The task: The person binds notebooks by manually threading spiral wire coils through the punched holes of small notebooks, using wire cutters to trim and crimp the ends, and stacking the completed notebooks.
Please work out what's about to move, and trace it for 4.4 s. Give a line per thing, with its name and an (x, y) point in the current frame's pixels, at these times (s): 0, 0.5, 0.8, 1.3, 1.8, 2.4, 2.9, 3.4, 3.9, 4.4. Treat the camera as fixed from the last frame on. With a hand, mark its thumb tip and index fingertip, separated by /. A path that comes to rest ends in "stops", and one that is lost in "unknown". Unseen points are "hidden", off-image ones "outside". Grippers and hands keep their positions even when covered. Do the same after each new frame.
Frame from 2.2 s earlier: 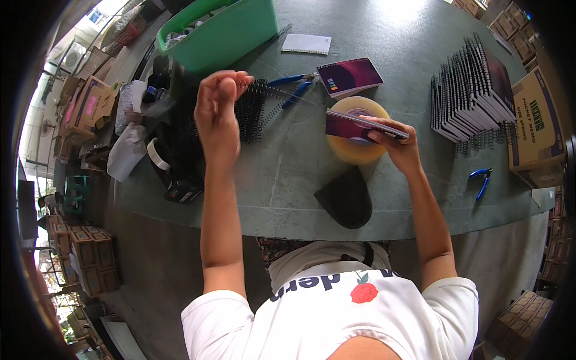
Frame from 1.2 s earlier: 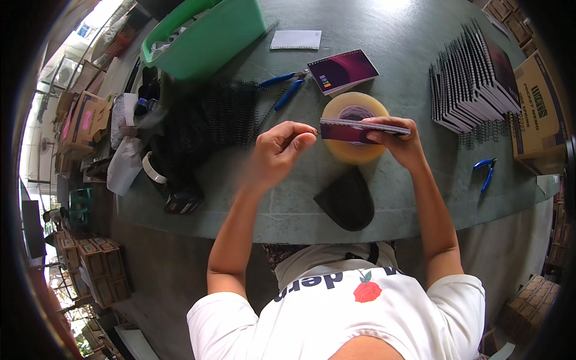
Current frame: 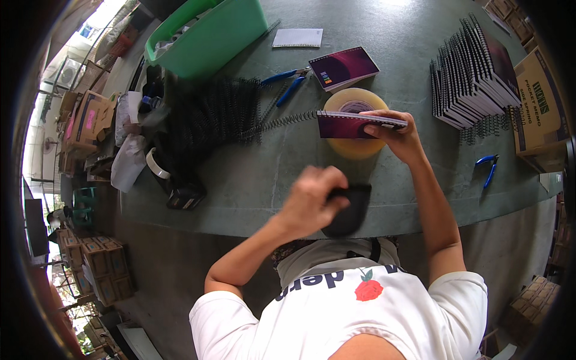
black spiral coil: (284, 122) (310, 119) (308, 121) (289, 128) (291, 126) (290, 128) (286, 128) (300, 87) (294, 117) (304, 125)
black rubber pad: (345, 208) (325, 168) (327, 183) (312, 173) (312, 173) (315, 172) (298, 190) (309, 146) (340, 150) (353, 142)
left hand: (343, 204)/(341, 182) (319, 159)/(330, 140) (326, 175)/(325, 157) (325, 120)/(326, 109) (322, 128)/(315, 111) (326, 170)/(321, 150) (292, 186)/(284, 164) (303, 144)/(300, 116) (327, 150)/(340, 130) (341, 140)/(353, 116)
right hand: (366, 129)/(360, 114) (365, 131)/(361, 116) (364, 133)/(360, 117) (347, 124)/(342, 105) (333, 123)/(333, 110) (333, 124)/(336, 112) (337, 121)/(341, 115) (377, 123)/(371, 108) (368, 135)/(360, 120) (368, 142)/(357, 125)

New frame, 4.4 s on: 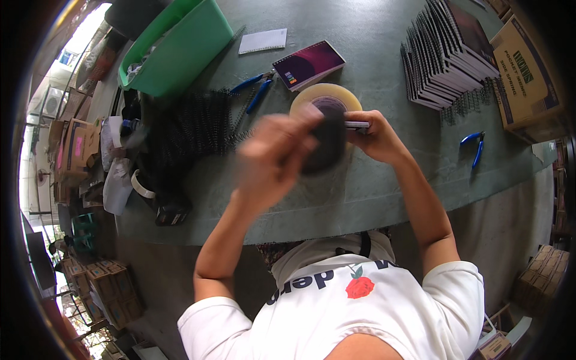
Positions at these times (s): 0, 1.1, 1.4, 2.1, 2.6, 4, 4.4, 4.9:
purple pocket notebook: (326, 127) (325, 123) (325, 126) (323, 130) (323, 133) (460, 28) (472, 28) (472, 28)
black spiral coil: (270, 129) (283, 123) (287, 121) (300, 124) (309, 125) (439, 21) (457, 29) (457, 29)
black rubber pad: (320, 139) (333, 190) stops
left hand: (307, 138)/(314, 113) (334, 122)/(332, 114) (340, 122)/(336, 110) (338, 128)/(332, 109) (360, 136)/(355, 110) (333, 125)/(333, 100) (282, 145)/(281, 139) (291, 110)/(291, 102)
right hand: (340, 135)/(326, 121) (348, 125)/(342, 113) (342, 129)/(337, 119) (351, 131)/(345, 117) (355, 135)/(351, 126) (478, 36)/(491, 28) (308, 82)/(279, 79) (318, 87)/(287, 82)

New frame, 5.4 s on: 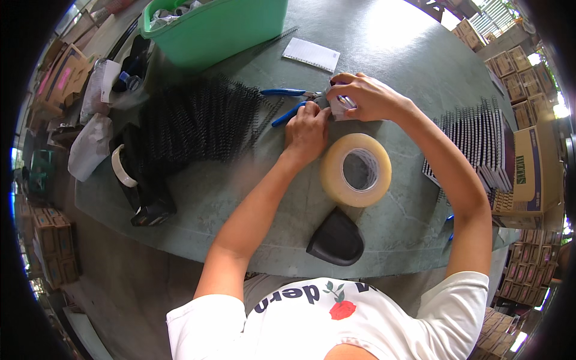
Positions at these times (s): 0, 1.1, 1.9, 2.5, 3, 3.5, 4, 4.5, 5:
purple pocket notebook: (356, 101) (358, 102) (386, 150) (359, 180) (365, 174) (364, 175) stops
left hand: (324, 123)/(329, 109) (331, 115)/(333, 99) (355, 148)/(356, 126) (348, 189)/(348, 173) (238, 139)/(226, 142) (327, 177)/(323, 162) (323, 170)/(322, 157) (319, 169)/(318, 159) (340, 242)/(344, 217)
right hand: (350, 109)/(331, 97) (352, 104)/(335, 95) (414, 162)/(426, 138) (355, 189)/(357, 172) (373, 177)/(376, 159) (368, 178)/(368, 161) (366, 180)/(367, 164) stops

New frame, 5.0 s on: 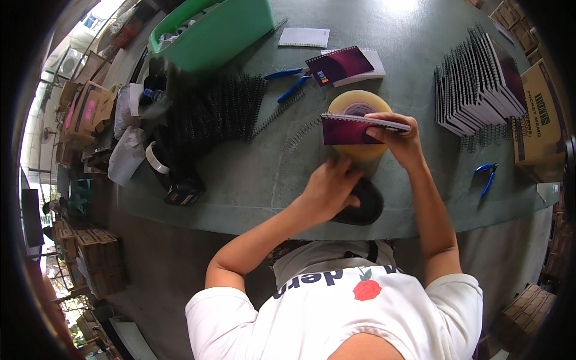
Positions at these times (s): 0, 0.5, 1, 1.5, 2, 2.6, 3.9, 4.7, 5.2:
black rubber pad: (356, 200) (300, 132) (335, 155) (340, 142) (347, 181) (347, 177) (350, 203) stops
black spiral coil: (304, 130) (301, 127) (297, 123) (305, 121) (314, 119) (311, 127) hidden (309, 123) (307, 121)
blue-handled wire cutters: (290, 80) (290, 80) (290, 80) (290, 80) (290, 80) (290, 80) (290, 80) (290, 80) (269, 59)
left hand: (359, 201)/(359, 174) (295, 147)/(273, 120) (330, 153)/(339, 137) (325, 130)/(331, 111) (338, 171)/(351, 156) (344, 170)/(354, 157) (357, 131)/(373, 114) (292, 93)/(293, 66) (264, 65)/(260, 57)
right hand: (368, 132)/(365, 117) (370, 131)/(368, 117) (368, 138)/(366, 123) (368, 138)/(365, 124) (372, 130)/(370, 119) (370, 134)/(367, 126) (373, 138)/(371, 124) (362, 135)/(369, 121) (356, 132)/(363, 118)

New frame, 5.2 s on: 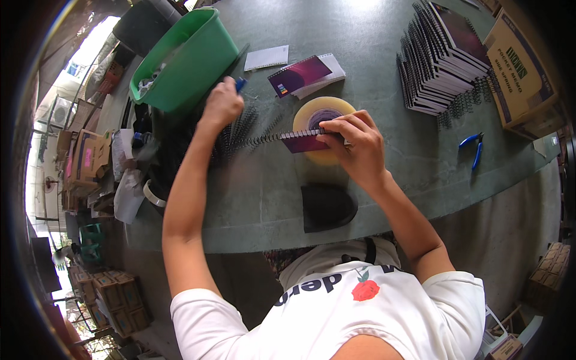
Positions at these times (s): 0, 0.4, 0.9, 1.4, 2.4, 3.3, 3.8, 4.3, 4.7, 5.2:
black rubber pad: (328, 207) (328, 207) (328, 207) (335, 214) (338, 140) (347, 200) stops
purple pocket notebook: (322, 140) (326, 136) (328, 132) (327, 132) (339, 138) (335, 141) (335, 141) (329, 143) (331, 137) (334, 136)
black spiral coil: (275, 138) (278, 131) (283, 122) (288, 125) hidden (331, 139) (335, 135) (328, 139) (331, 131) (334, 133)
blue-handled wire cutters: (238, 86) (299, 141) (298, 152) (256, 179) stops
left hand: (235, 93)/(231, 85) (293, 156)/(285, 134) (294, 165)/(282, 154) (347, 206)/(351, 187) (323, 136)/(333, 117) (336, 145)/(331, 128) (343, 144)/(340, 123) (362, 143)/(355, 133) (365, 145)/(369, 131) (359, 143)/(364, 130)
right hand: (323, 138)/(325, 124) (323, 133)/(329, 124) (336, 130)/(334, 116) (344, 131)/(340, 120) (352, 138)/(344, 119) (351, 139)/(346, 129) (360, 141)/(356, 130) (360, 147)/(361, 139) stops

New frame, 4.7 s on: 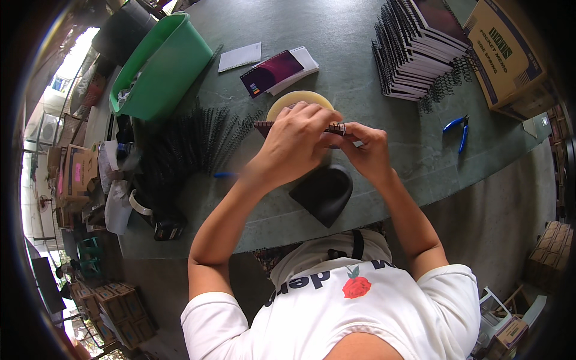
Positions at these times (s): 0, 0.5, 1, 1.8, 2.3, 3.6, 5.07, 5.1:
purple pocket notebook: (300, 132) (303, 131) (335, 111) (402, 45) (436, 14) stops
black spiral coil: (299, 127) (303, 127) (335, 105) (391, 46) (422, 15) stops
purple pocket notebook: (272, 73) (272, 73) (272, 73) (272, 73) (287, 63) (285, 71) (310, 125) (310, 123)
left hand: (334, 137)/(337, 122) (328, 136)/(332, 121) (305, 125)/(317, 100) (280, 159)/(277, 157) (277, 159)/(275, 158) (280, 160)/(277, 160) (272, 141)/(265, 134) (263, 144)/(256, 138)
right hand: (335, 138)/(335, 128) (335, 140)/(334, 132) (360, 97)/(370, 66) (375, 27)/outside (280, 95)/(263, 89) (284, 79)/(267, 86) (312, 132)/(305, 118) (314, 131)/(306, 118)

